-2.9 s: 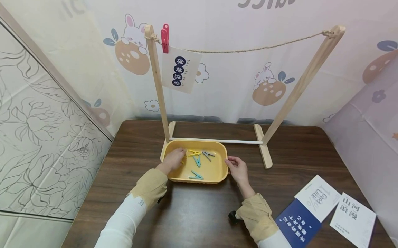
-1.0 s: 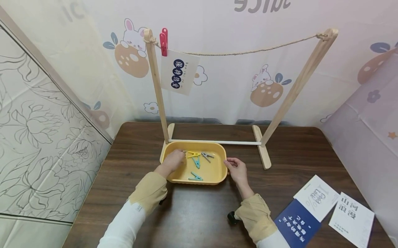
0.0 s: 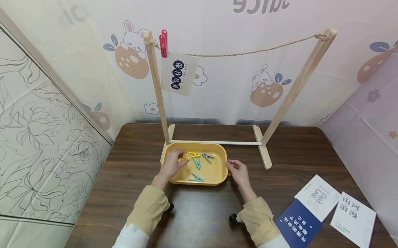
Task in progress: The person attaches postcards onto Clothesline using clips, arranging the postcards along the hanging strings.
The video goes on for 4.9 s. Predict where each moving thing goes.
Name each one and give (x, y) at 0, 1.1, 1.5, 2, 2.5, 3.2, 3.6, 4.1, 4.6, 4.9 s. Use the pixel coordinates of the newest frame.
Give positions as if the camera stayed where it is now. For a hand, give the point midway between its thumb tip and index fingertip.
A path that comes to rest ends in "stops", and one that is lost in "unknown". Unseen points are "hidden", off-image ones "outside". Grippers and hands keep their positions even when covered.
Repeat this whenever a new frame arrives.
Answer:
left hand: (193, 157) (194, 159) (194, 160) (194, 161) (195, 161) (196, 162) (195, 163) stops
right hand: (232, 162) (262, 168) (282, 176) (300, 193) (318, 207) (329, 225) (327, 226) (325, 230) (324, 229) (320, 228)

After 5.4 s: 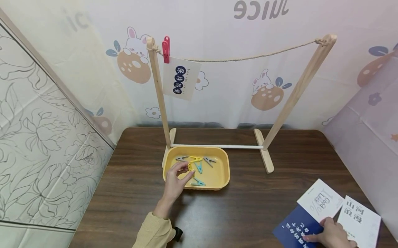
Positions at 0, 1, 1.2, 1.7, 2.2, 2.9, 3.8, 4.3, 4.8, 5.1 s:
yellow clothespin: (190, 167) (190, 167) (190, 166) (192, 162) (198, 160) (200, 151) (203, 126) (203, 112) (204, 95) (205, 87)
dark blue postcard: (299, 230) (294, 221) (292, 218) (284, 209) (265, 185) (252, 161) (236, 136) (228, 124) (225, 114) (222, 106)
left hand: (198, 169) (198, 169) (198, 169) (200, 165) (206, 163) (208, 151) (211, 123) (212, 107) (212, 90) (212, 80)
right hand: (323, 237) (317, 215) (315, 209) (300, 199) (284, 178) (271, 156) (254, 129) (245, 118) (241, 107) (238, 101)

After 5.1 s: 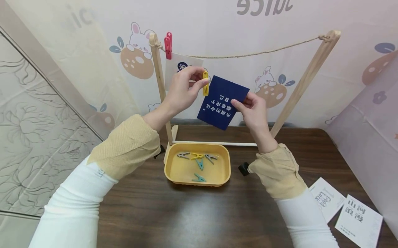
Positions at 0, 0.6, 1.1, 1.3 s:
yellow clothespin: (206, 83) (206, 67) (207, 52) (208, 48)
dark blue postcard: (223, 103) (219, 95) (217, 90) (217, 89)
left hand: (213, 77) (214, 59) (215, 45) (216, 40)
right hand: (239, 98) (235, 89) (233, 84) (232, 84)

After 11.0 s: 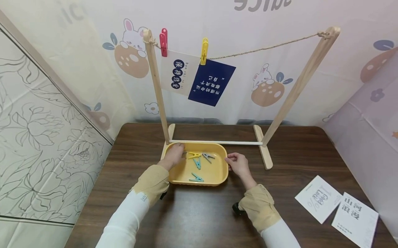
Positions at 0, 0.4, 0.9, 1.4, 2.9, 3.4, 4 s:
left hand: (190, 154) (190, 156) (190, 156) (190, 160) (196, 163) (199, 159) (201, 157)
right hand: (233, 158) (232, 158) (232, 159) (232, 159) (233, 159) (233, 160) (244, 164)

